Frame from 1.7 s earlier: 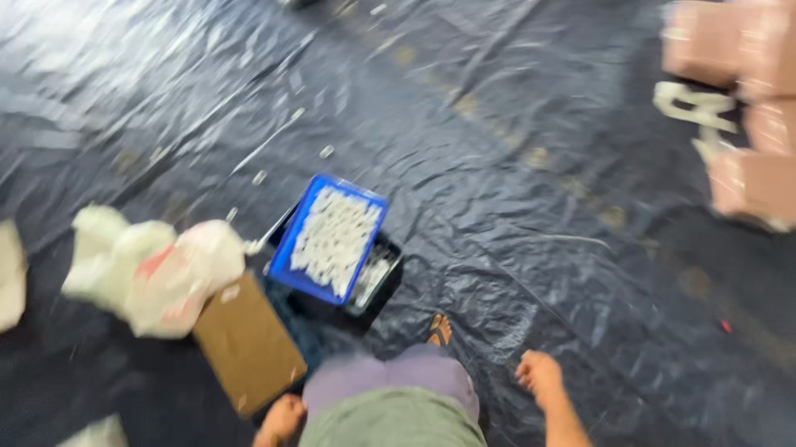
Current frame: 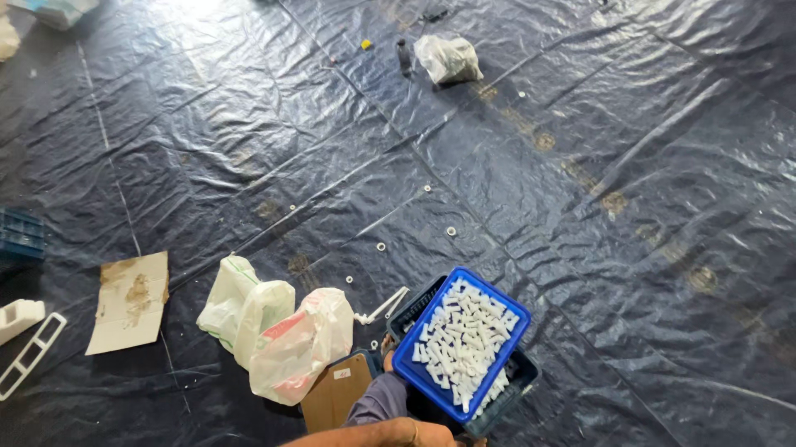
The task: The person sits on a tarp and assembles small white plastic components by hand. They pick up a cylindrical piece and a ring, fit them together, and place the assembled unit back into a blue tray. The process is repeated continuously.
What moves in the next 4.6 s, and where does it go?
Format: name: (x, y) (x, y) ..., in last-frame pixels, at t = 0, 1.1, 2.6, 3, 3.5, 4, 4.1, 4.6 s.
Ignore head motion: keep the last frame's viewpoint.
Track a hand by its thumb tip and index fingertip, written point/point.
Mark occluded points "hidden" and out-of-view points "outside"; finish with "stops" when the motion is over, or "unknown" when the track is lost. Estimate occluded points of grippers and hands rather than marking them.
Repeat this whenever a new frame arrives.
blue plastic tray: (461, 344) (461, 344) (473, 353) (474, 365) (483, 355) (474, 359) stops
brown cardboard sheet: (336, 395) (395, 446) hidden hidden hidden hidden hidden hidden
left hand: outside outside (434, 405)/(441, 407) (422, 408)/(429, 408) (431, 404)/(436, 402) (387, 345)/(390, 342) (357, 345)/(357, 348) (347, 353)/(342, 357)
right hand: (437, 440)/(442, 441) (483, 424)/(485, 428) (471, 442)/(477, 446) (470, 421)/(478, 423) (465, 395)/(472, 383) (474, 401)/(486, 396) (479, 404)/(489, 397) (482, 404)/(494, 403)

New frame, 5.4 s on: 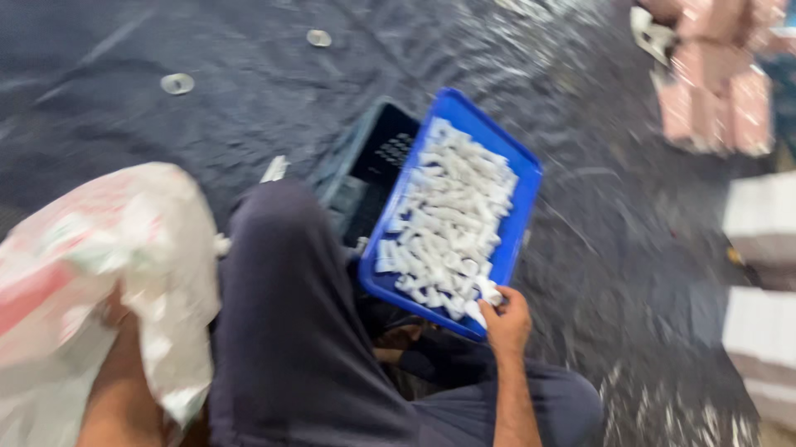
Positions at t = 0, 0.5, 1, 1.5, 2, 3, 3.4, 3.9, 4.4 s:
white sack with red print: (106, 298) (109, 248) (78, 286) (243, 297) stops
white plastic tap body: (489, 293) (493, 280) (378, 258) (437, 231) (507, 262) (445, 265) (441, 265) (432, 269) (436, 270)
handful of white plastic rings: hidden hidden hidden (34, 268) (403, 266) (401, 283) (401, 283) (401, 283) hidden
left hand: (132, 283)/(120, 295) (91, 272)/(78, 281) outside (118, 229)/(111, 219) (396, 266)/(396, 256) (416, 247)/(433, 247) (438, 239)/(430, 258) (434, 243)/(419, 258) (426, 229)/(412, 260)
right hand: (481, 298)/(500, 285) (484, 290)/(502, 277) (394, 254)/(381, 254) (432, 233)/(437, 232) (505, 268)/(508, 262) (461, 287)/(469, 269) (458, 291)/(462, 277) (436, 291)/(452, 273) (448, 292)/(462, 272)

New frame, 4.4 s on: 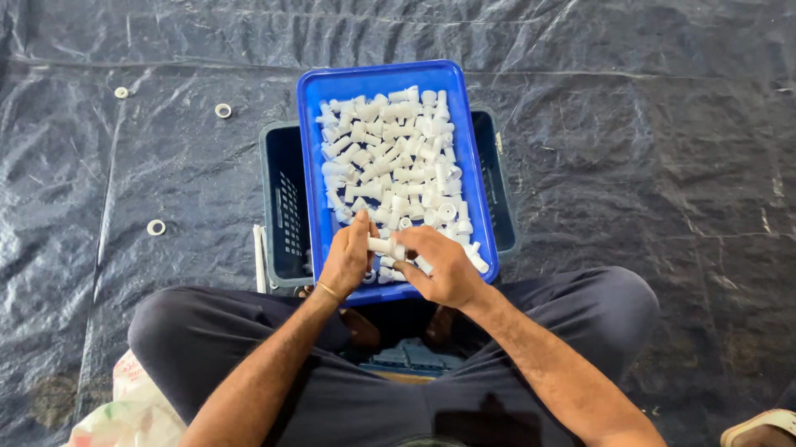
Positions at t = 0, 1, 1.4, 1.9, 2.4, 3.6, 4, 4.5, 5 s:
white plastic tap body: (388, 247) (385, 253) (383, 256) (394, 247) (381, 252) (381, 255) (380, 263) (391, 250) (393, 238)
left hand: (361, 214)/(375, 246) (361, 220)/(377, 251) (360, 218)/(377, 256) (372, 227)/(379, 249) (357, 221)/(375, 248) (363, 226)/(377, 250) (366, 230)/(374, 259) (372, 224)/(376, 237) (389, 247)/(376, 205)
right hand: (403, 263)/(398, 239) (403, 274)/(386, 266) (404, 275)/(387, 272) (406, 247)/(403, 239) (396, 276)/(382, 263) (396, 278)/(380, 265) (396, 283)/(380, 274) (397, 250)/(401, 246) (394, 247)/(401, 231)

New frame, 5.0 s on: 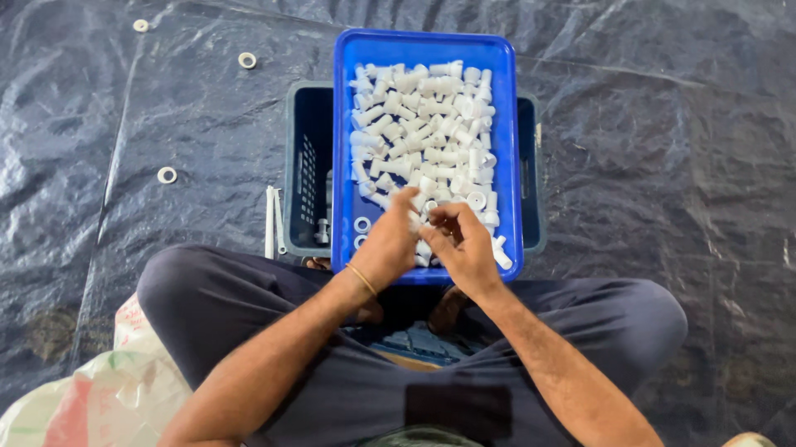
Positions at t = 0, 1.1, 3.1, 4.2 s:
white plastic tap body: (423, 223) (425, 221) (410, 255) (425, 251)
left hand: (416, 232)/(409, 187) (424, 229)/(428, 211) (407, 242)/(405, 242) (410, 225)/(416, 221)
right hand: (423, 233)/(432, 218) (441, 223)/(442, 204) (423, 246)/(404, 227) (421, 262)/(428, 238)

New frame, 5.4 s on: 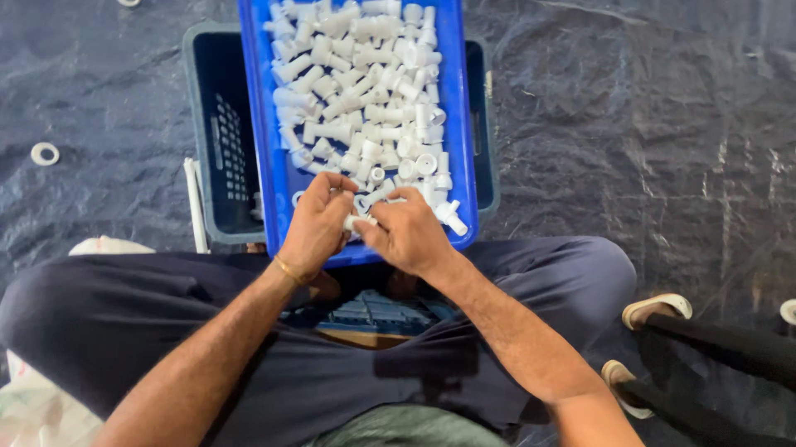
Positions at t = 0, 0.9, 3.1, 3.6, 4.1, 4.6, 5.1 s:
white plastic tap body: (361, 223) (518, 107) hidden hidden hidden hidden hidden
white plastic tap body: hidden hidden hidden hidden hidden (418, 174) (422, 191)
left hand: (347, 197)/(353, 192) (360, 195)/(351, 172) unknown
right hand: (354, 226)/(373, 225) (500, 118)/(521, 109) (469, 313)/(467, 315) (665, 241)/(667, 239) (422, 205)/(423, 208) (420, 189)/(420, 166) (421, 198)/(416, 182)

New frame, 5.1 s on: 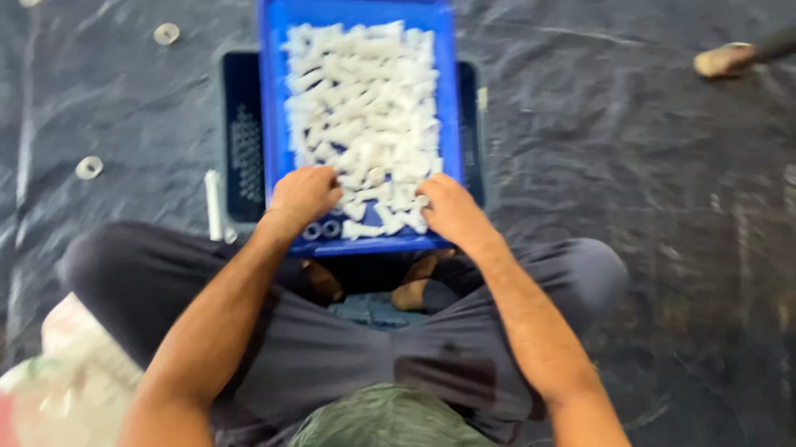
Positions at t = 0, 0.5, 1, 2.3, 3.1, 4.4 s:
white plastic tap body: (423, 202) (409, 202) (397, 196) (394, 197) (370, 206) (387, 200)
white plastic ring: hidden hidden (357, 198) (379, 191) (362, 201) (373, 196)
left hand: (339, 194)/(331, 189) (332, 229)/(333, 219) (350, 202)/(348, 192) (375, 187)/(380, 190) (347, 185)/(358, 194) (373, 198)/(382, 190)
right hand: (423, 209)/(418, 194) (401, 212)/(412, 192) (395, 209)/(394, 185) (399, 208)/(397, 189) (393, 219)/(389, 202) (397, 213)/(396, 194)

